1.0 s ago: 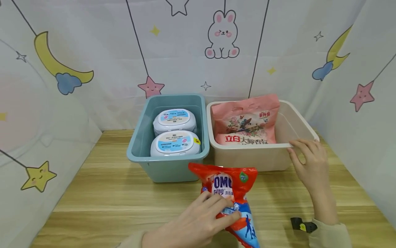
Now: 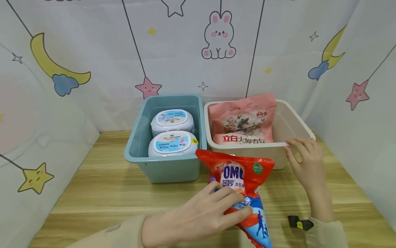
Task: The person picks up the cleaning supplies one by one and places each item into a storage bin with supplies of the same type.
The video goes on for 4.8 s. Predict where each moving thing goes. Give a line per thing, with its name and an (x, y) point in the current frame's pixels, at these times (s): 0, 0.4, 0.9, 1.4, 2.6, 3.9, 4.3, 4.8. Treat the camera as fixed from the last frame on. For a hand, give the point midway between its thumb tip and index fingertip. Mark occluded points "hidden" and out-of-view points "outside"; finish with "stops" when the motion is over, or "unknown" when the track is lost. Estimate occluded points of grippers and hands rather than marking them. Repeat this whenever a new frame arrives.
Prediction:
red and blue OMO detergent bag: (237, 193) (240, 184) (243, 170) (248, 157) (251, 127) (242, 123) (241, 123) (241, 126)
left hand: (241, 216) (245, 206) (248, 191) (252, 179) (252, 146) (251, 125) stops

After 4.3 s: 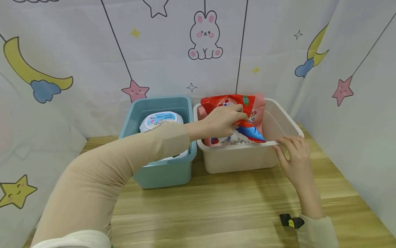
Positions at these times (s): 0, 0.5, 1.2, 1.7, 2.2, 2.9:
red and blue OMO detergent bag: (230, 124) (230, 127) (229, 128) (226, 131) (224, 133) (223, 133)
left hand: (240, 124) (239, 126) (238, 131) (237, 136) (234, 138) (233, 140)

